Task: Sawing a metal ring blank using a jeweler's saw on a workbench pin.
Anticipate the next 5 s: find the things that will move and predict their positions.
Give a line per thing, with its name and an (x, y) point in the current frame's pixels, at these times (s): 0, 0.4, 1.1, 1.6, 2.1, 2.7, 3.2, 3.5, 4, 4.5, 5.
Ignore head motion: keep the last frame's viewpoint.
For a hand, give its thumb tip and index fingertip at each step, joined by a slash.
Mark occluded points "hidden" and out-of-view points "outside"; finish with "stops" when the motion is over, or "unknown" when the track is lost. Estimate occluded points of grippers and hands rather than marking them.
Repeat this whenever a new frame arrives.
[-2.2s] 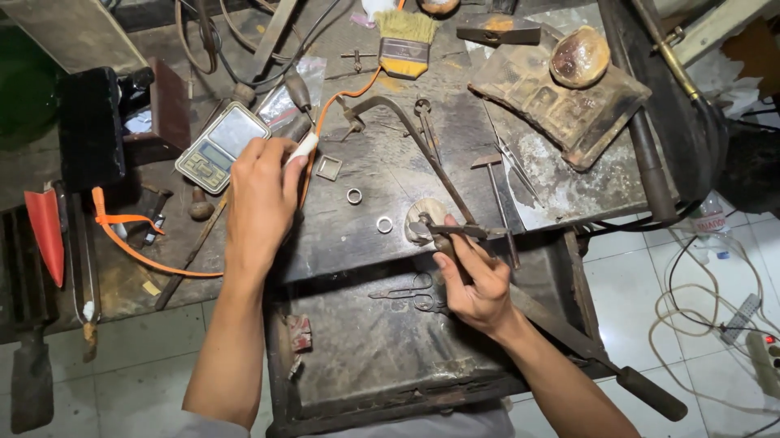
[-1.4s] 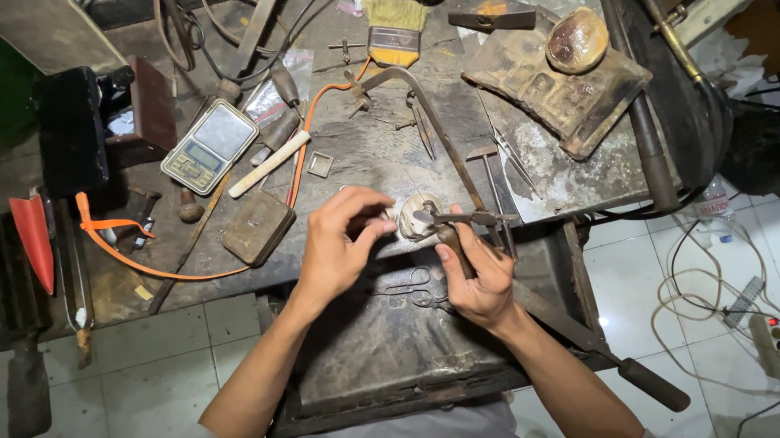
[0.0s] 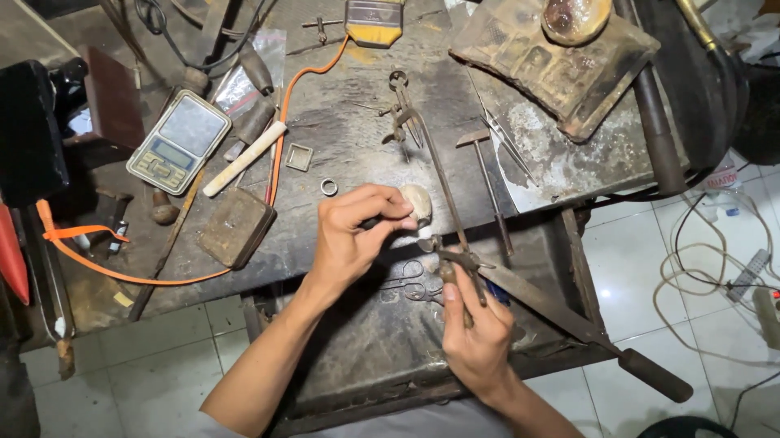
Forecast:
jeweler's saw with wooden handle: (447, 197) (442, 197) (433, 202) (439, 229) (445, 232) (433, 216) (424, 212) (425, 205) (436, 220) stops
left hand: (412, 218)/(408, 216) (408, 212)/(406, 196) (407, 211)/(403, 213) (402, 207)/(398, 215) (401, 206)/(395, 216) stops
right hand: (451, 291)/(457, 264) (445, 291)/(449, 266) (442, 282)/(445, 259) (448, 300)/(452, 277) (456, 308)/(457, 282) (442, 284)/(443, 258) (441, 275)/(438, 249) (441, 274)/(438, 249) (448, 290)/(447, 267) (446, 285)/(443, 260) (446, 283)/(443, 259)

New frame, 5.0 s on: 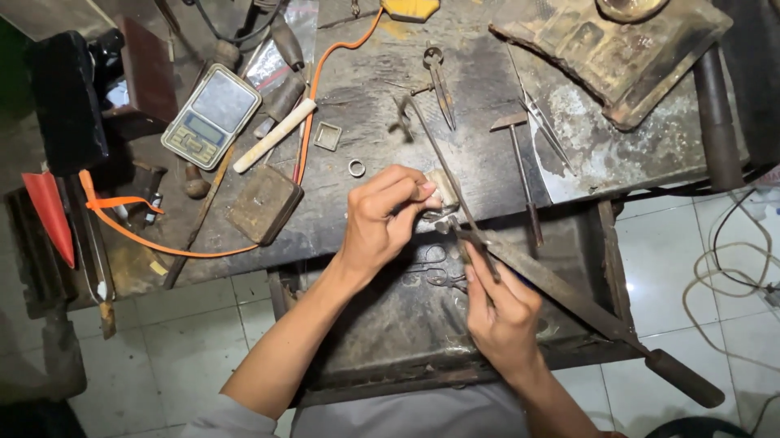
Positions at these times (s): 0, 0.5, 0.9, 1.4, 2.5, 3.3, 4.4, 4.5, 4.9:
jeweler's saw with wooden handle: (461, 201) (461, 198) (460, 204) (464, 209) (473, 229) (472, 225) (477, 229) (474, 225) (461, 234)
right hand: (470, 269)/(468, 245) (467, 266)/(467, 243) (468, 273)/(473, 250) (469, 273)/(472, 250) (477, 294)/(480, 275) (474, 289)/(479, 269) (480, 294)/(486, 274) (481, 292)/(484, 275) (492, 292)/(504, 265)

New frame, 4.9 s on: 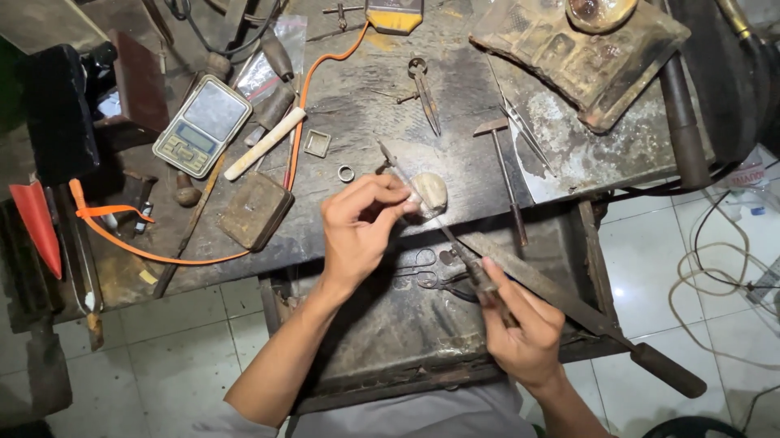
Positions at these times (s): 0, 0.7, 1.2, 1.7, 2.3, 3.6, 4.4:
jeweler's saw with wooden handle: (448, 236) (484, 142) (470, 122) (473, 121) (470, 116) (484, 121) (488, 120)
silver ring blank: (413, 198) (423, 233) (420, 233) (424, 236) (425, 245) (427, 234) (425, 232)
left hand: (413, 201)/(407, 203) (418, 234)/(414, 227) (417, 232)/(415, 223) (419, 233)/(422, 221) (416, 236)/(424, 240) (425, 246)/(423, 229) (425, 239)/(424, 223)
right hand: (480, 291)/(491, 264) (447, 259)/(462, 231) (426, 240)/(432, 213) (426, 244)/(433, 209) (428, 253)/(433, 210) (430, 243)/(439, 208) (432, 236)/(443, 208)

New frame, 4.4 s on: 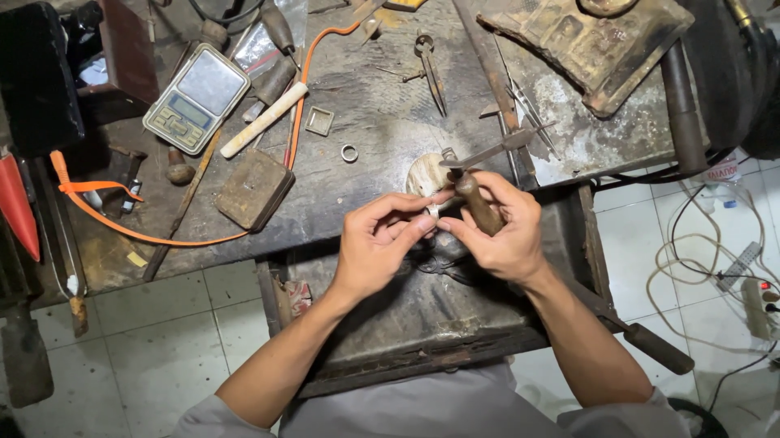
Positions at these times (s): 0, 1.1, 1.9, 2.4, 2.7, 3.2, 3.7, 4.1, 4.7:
jeweler's saw with wooden handle: (501, 97) (483, 108) (480, 109) (479, 107) (493, 103) (501, 101) (495, 101) (496, 101) (518, 109)
silver ring blank: (433, 212) (426, 213) (424, 212) (416, 205) (418, 207) (422, 210) (426, 211) (427, 213) (425, 205)
left hand: (432, 219)/(431, 203) (428, 214)/(423, 208) (424, 213)/(413, 207) (417, 213)/(404, 201) (420, 214)/(407, 202) (419, 215)/(409, 202) (422, 218)/(409, 207) (425, 222)/(412, 207) (425, 216)/(420, 191)
right hand: (439, 216)/(452, 187) (434, 219)/(447, 186) (436, 221)/(443, 186) (432, 235)/(446, 193) (441, 215)/(450, 188) (439, 218)/(454, 183) (437, 214)/(450, 183) (438, 214)/(450, 185) (463, 197)/(477, 179)

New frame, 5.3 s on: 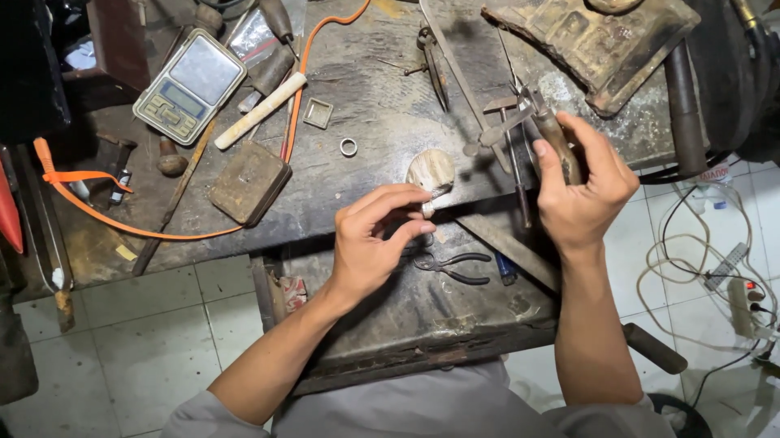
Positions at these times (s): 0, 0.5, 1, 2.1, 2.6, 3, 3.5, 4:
jeweler's saw with wooden handle: (475, 109) (476, 105) (476, 105) (486, 89) stops
silver ring blank: (428, 209) (414, 206) (419, 211) (414, 197) (415, 195) (413, 194) (418, 205) (400, 193)
metal spring dividers: (433, 67) (433, 67) (433, 67) (433, 67) (433, 67) (433, 67) (433, 67) (398, 28)
left hand: (435, 221)/(428, 196) (412, 205)/(426, 187) (417, 209)/(431, 200) (407, 202)/(416, 184) (408, 200)/(415, 180) (406, 200)/(412, 180) (424, 216)/(415, 207) (403, 201)/(406, 199)

